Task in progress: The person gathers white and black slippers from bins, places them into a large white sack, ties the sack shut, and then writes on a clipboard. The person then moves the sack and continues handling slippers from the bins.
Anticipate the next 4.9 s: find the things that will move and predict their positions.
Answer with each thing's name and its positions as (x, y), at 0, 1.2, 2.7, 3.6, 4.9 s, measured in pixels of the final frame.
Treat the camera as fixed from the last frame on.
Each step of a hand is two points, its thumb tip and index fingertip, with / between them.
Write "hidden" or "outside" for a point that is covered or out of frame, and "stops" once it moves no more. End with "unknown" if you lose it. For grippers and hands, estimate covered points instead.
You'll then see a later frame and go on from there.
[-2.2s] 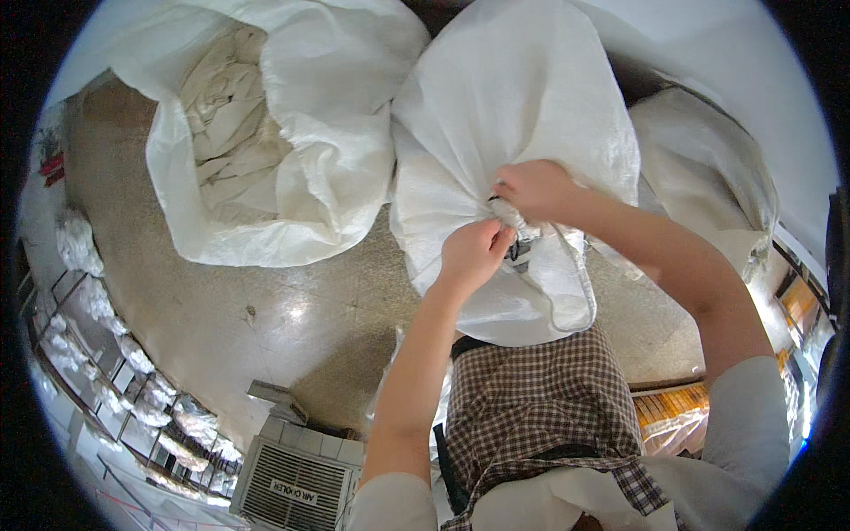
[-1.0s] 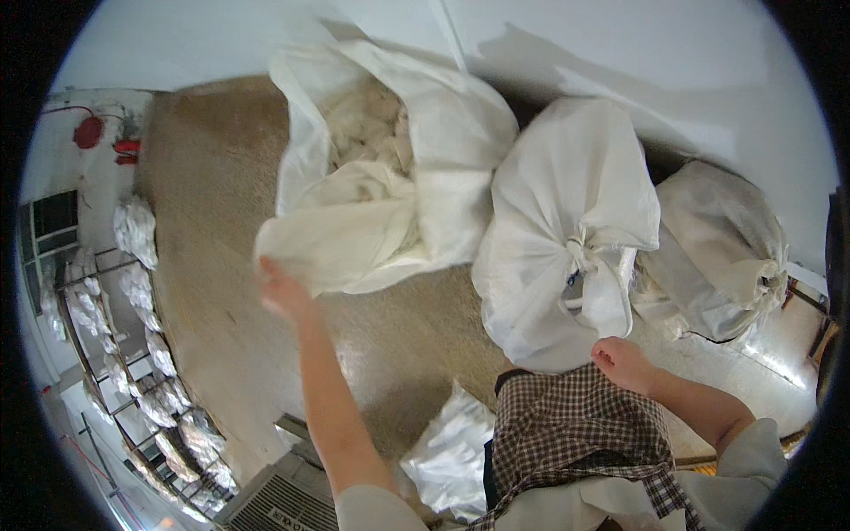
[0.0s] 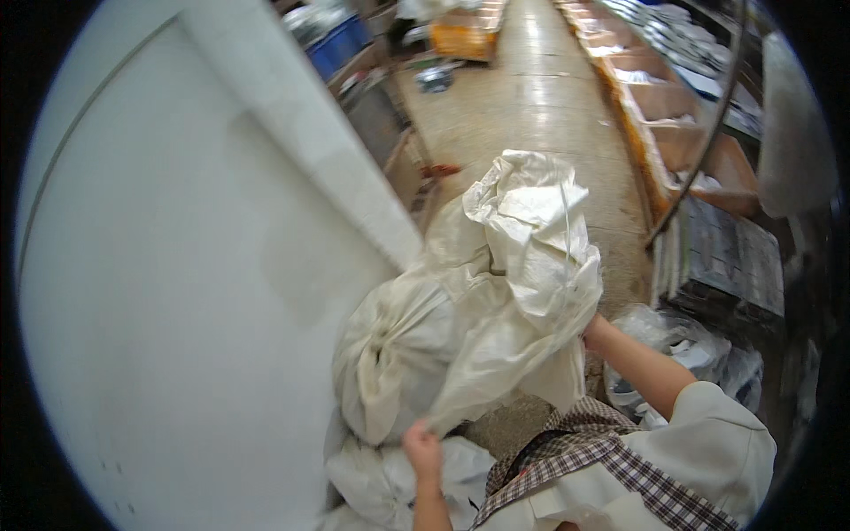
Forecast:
white woven liner sack: (518, 279) (545, 112) (542, 30) (544, 6) outside
left hand: (429, 432)/(426, 418) (473, 87)/(483, 86) (495, 45)/(491, 48) (511, 7)/(510, 9) outside
right hand: (565, 291)/(547, 298) (612, 193)/(612, 201) (572, 29)/(573, 29) (577, 11)/(578, 13) outside

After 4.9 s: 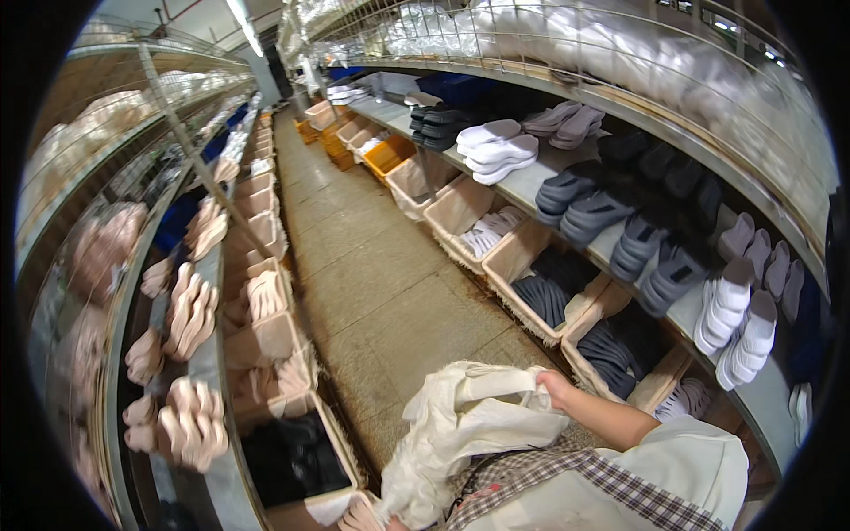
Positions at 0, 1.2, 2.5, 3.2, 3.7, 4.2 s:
white woven liner sack: (465, 425) (336, 194) (397, 159) (339, 196) (338, 187) (349, 179)
yellow plastic crate: (388, 155) (388, 155) (387, 136) (354, 160) (329, 163) (329, 163)
left hand: (393, 506)/(395, 501) (297, 194)/(307, 193) (383, 155)/(387, 158) (319, 209)/(321, 212) (300, 216)/(299, 214) (313, 207)/(314, 209)
right hand: (536, 379)/(526, 377) (375, 192)/(369, 193) (400, 170)/(403, 176) (364, 175)/(368, 178) (384, 156)/(387, 157) (394, 141)/(401, 143)

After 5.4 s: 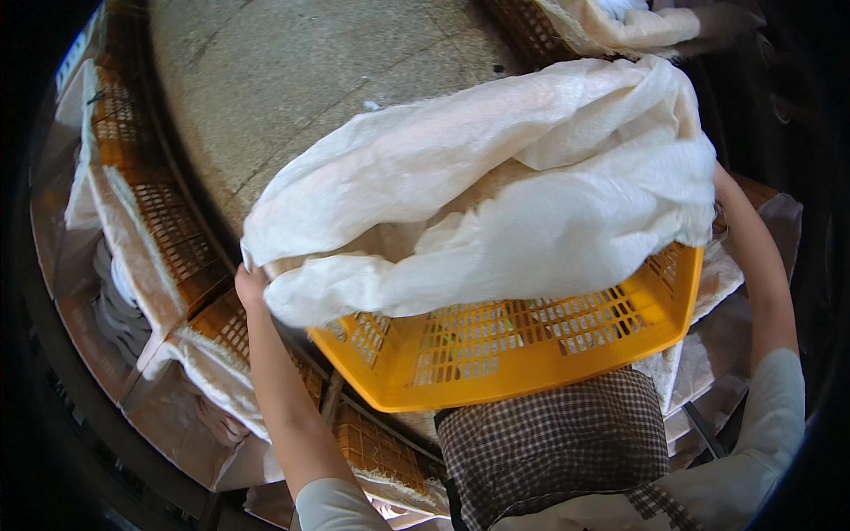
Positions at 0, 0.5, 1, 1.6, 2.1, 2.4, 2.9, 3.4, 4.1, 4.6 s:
white woven liner sack: (491, 199) (491, 215) (505, 231) (482, 265) (546, 252) (590, 264) (553, 229) (540, 229) (505, 230) (478, 230)
yellow plastic crate: (491, 279) (484, 291) (501, 300) (479, 277) (534, 255) (558, 250) (504, 213) (505, 230) (486, 242) (475, 242)
left hand: (255, 258)/(252, 266) (286, 265)/(289, 269) (340, 341)/(346, 331) (380, 401)/(383, 394) (336, 381)/(333, 366) (393, 353)/(376, 351) (363, 351)/(358, 343) (352, 366)/(331, 378) (359, 372)/(328, 373) (440, 327)/(436, 309)
right hand: (677, 145)/(665, 149) (699, 208)/(693, 202) (708, 283)/(705, 274) (687, 301)/(681, 302) (681, 301)/(670, 300) (677, 299)/(673, 297) (687, 257)/(687, 245) (683, 284)/(681, 282) (655, 210)/(643, 210) (558, 265)/(538, 237)

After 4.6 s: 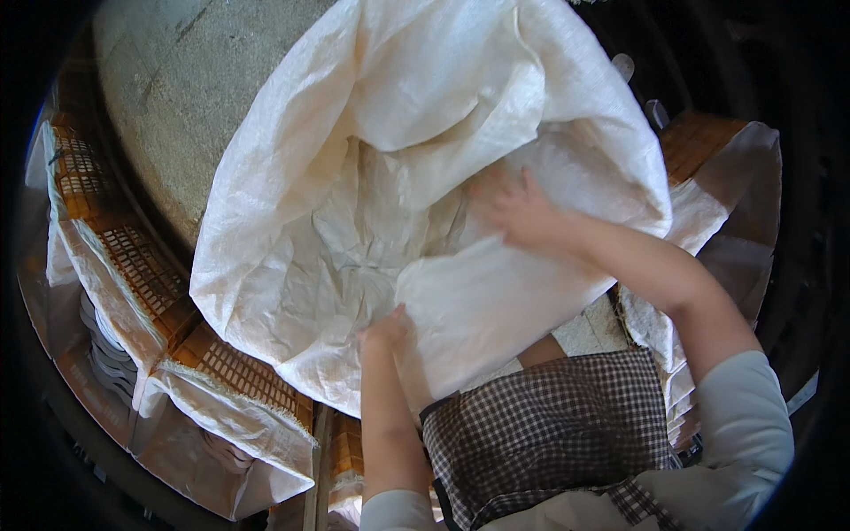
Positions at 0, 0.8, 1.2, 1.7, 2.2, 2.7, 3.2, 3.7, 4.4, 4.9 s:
white woven liner sack: (418, 212) (494, 230) (480, 244) (611, 129) (676, 97) (659, 104) stops
yellow plastic crate: (418, 226) (478, 238) (473, 254) (610, 138) (647, 114) (659, 103) stops
left hand: (408, 321)/(402, 303) (335, 397)/(317, 367) (336, 413)/(317, 387) (479, 296)/(460, 268) (633, 155)/(600, 139) (474, 312)/(447, 288) (507, 310)/(506, 266) (510, 349)/(529, 294) unknown
right hand: (512, 234)/(484, 208) (639, 117)/(642, 109) (640, 179)/(646, 159) (755, 93)/(771, 83) (652, 165)/(653, 135) (620, 369)/(620, 338) (540, 443)/(542, 423) (597, 457)/(598, 448) (569, 467)/(566, 462) (571, 449)/(566, 444)

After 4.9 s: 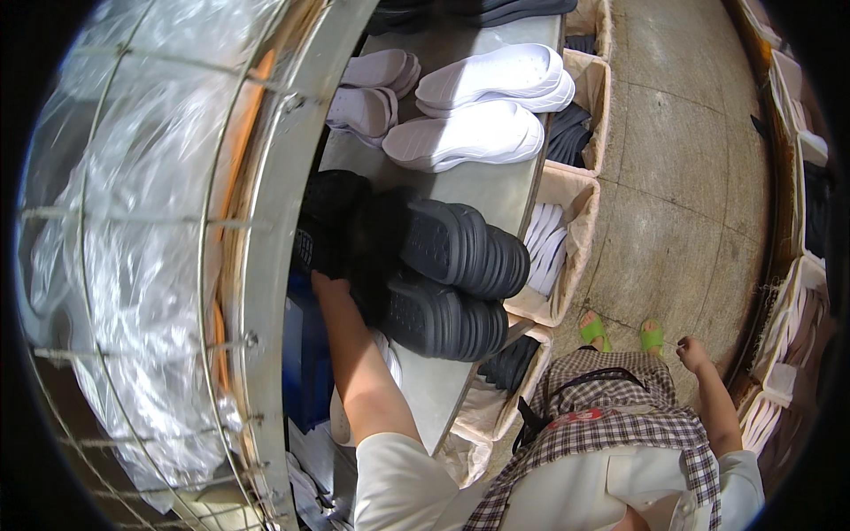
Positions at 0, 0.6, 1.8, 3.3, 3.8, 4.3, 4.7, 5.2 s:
stack of black slipper soles: (323, 246) (317, 236) (486, 510) outside (385, 510) (368, 486) (373, 472) (398, 463)
left hand: (316, 253)/(325, 250) (307, 251)/(313, 244) outside/(507, 501) outside/(443, 512) (400, 499)/(400, 480) (373, 484)/(371, 463) (360, 469)/(354, 442) (382, 461)/(379, 428)
right hand: (680, 353)/(681, 346) (692, 354)/(693, 348) (544, 498)/(513, 443) outside/(463, 522) (443, 515)/(419, 484) (409, 500)/(398, 463) (408, 489)/(402, 450) (430, 489)/(445, 454)

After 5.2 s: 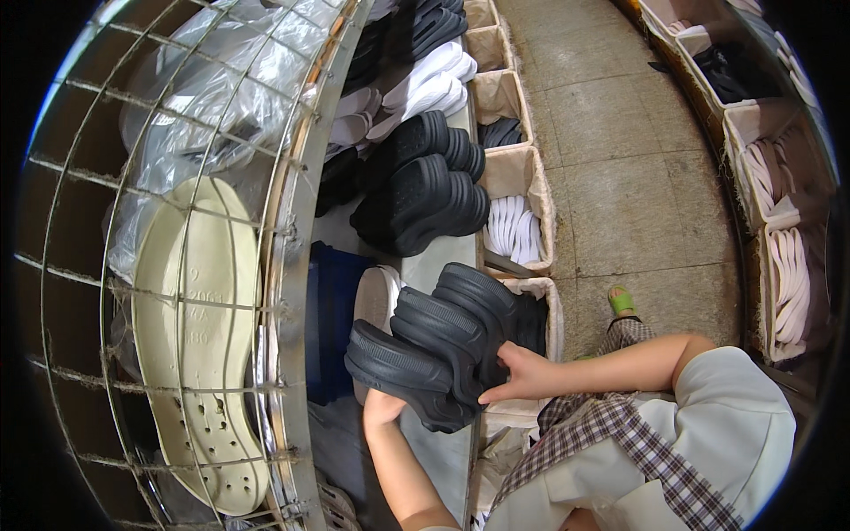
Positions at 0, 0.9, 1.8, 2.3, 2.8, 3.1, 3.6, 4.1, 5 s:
stack of black slipper soles: (432, 345) (563, 307) (556, 384) (522, 446) (528, 421) (574, 346) (567, 399) (582, 379) (533, 307)
second stack of black slipper soles: (414, 202) (414, 202) (414, 202) (414, 202) (414, 202) (414, 202) (414, 202) (431, 196) (573, 273)
left hand: (417, 388)/(406, 352) (541, 325)/(547, 298) (539, 415)/(534, 399) (530, 431)/(511, 390) (529, 411)/(533, 398) (540, 358)/(553, 333) (550, 408)/(552, 378) (576, 401)/(571, 381) (565, 322)/(532, 332)
right hand: (484, 405)/(485, 359) (593, 241)/(570, 273) (613, 326)/(564, 331) (607, 275)/(577, 310) (619, 280)/(577, 308) (605, 302)/(577, 335) (461, 173)/(466, 177) (476, 170)/(479, 181) (607, 295)/(590, 267)

